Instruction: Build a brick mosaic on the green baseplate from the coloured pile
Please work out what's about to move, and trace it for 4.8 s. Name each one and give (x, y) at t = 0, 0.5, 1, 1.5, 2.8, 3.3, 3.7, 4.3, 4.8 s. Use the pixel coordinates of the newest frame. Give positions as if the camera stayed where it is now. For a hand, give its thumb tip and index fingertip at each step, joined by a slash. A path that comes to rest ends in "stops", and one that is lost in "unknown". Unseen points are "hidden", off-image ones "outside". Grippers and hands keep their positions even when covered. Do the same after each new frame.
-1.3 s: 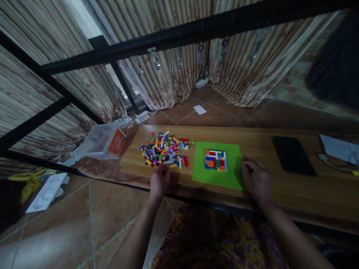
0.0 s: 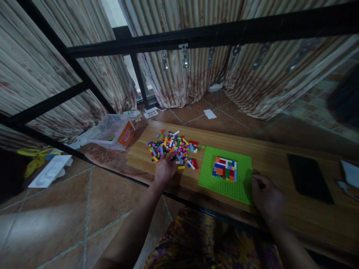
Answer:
small dark blue brick: hidden hidden hidden (198, 168) (213, 171) stops
left hand: (173, 161)/(175, 154) (173, 159)/(175, 155) (173, 158)/(176, 156) (198, 169)/(199, 168) (213, 173)/(215, 169) (210, 178)/(214, 169) (210, 182)/(216, 171) (187, 175)/(190, 170) (153, 164)/(150, 157)

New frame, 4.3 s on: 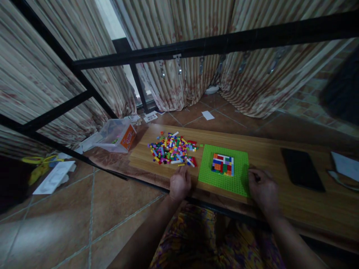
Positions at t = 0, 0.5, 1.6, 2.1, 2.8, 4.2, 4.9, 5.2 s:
left hand: (188, 173)/(190, 168) (155, 164)/(153, 158) (173, 155)/(175, 152) (178, 150)/(180, 148) (179, 149)/(179, 149) (214, 168)/(216, 166) (215, 169)/(220, 167) (216, 169)/(222, 169)

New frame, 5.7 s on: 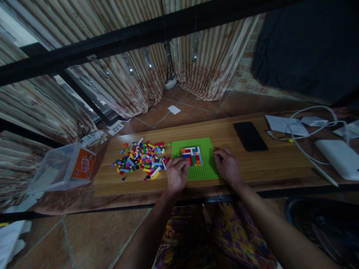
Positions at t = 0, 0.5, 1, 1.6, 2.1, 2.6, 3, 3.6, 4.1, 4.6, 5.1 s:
left hand: (188, 164)/(190, 164) (188, 164)/(191, 164) (188, 165)/(190, 164) (184, 162)/(184, 159) (186, 162)/(184, 159) (178, 161)/(183, 159) (182, 176)/(187, 171) unknown
right hand: (216, 155)/(212, 155) (216, 155)/(213, 155) (216, 155)/(213, 156) (216, 155)/(213, 155) (216, 155)/(213, 156) (216, 155)/(213, 156) (215, 153)/(214, 154) (176, 151)/(179, 146) (175, 156)/(179, 148) (165, 166)/(163, 160) (159, 164)/(158, 163)

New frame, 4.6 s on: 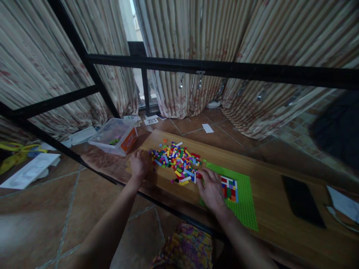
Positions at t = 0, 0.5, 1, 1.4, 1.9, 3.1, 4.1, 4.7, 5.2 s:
dark green brick: hidden hidden hidden hidden hidden (244, 187) (235, 186) (232, 182) (222, 175)
left hand: (143, 158)/(145, 151) (152, 160)/(159, 156) (153, 161)/(159, 162) (150, 160)/(156, 159) stops
right hand: (200, 178)/(198, 172) (191, 172)/(190, 171) (171, 158)/(169, 152) (163, 158)/(160, 156) (174, 161)/(171, 159) (245, 188)/(243, 186) (233, 189)/(235, 187) (233, 185)/(232, 184) (224, 178)/(221, 176)

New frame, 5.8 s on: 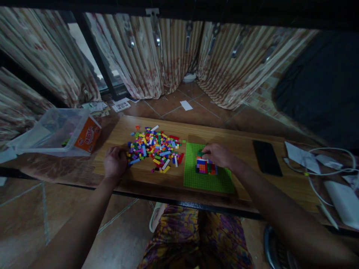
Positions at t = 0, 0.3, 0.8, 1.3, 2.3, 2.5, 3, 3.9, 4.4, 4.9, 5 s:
small olive-green brick: hidden hidden hidden hidden hidden hidden hidden hidden hidden (141, 143) (150, 141)
right hand: (203, 157)/(202, 159) (203, 157)/(201, 158) (199, 152)/(199, 157) (199, 153)/(199, 156) (148, 178)/(143, 178) (152, 164)/(148, 164) (157, 141)/(157, 138) (147, 141)/(145, 139) (134, 141)/(134, 140) (142, 144)/(139, 142) (151, 146)/(149, 143)

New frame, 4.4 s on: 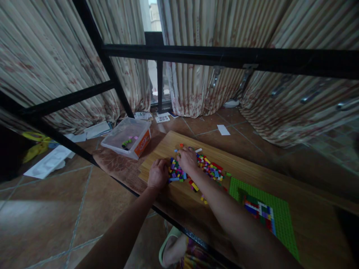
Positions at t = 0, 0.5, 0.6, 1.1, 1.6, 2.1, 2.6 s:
small olive-green brick: hidden (189, 163) (200, 164) (296, 237) (266, 207) (263, 202) (258, 199)
right hand: (178, 156)/(177, 155) (190, 164)/(187, 161) (201, 170)/(198, 166) (295, 238)/(290, 228) (268, 211)/(266, 200) (262, 205)/(260, 192) (259, 204)/(253, 189)

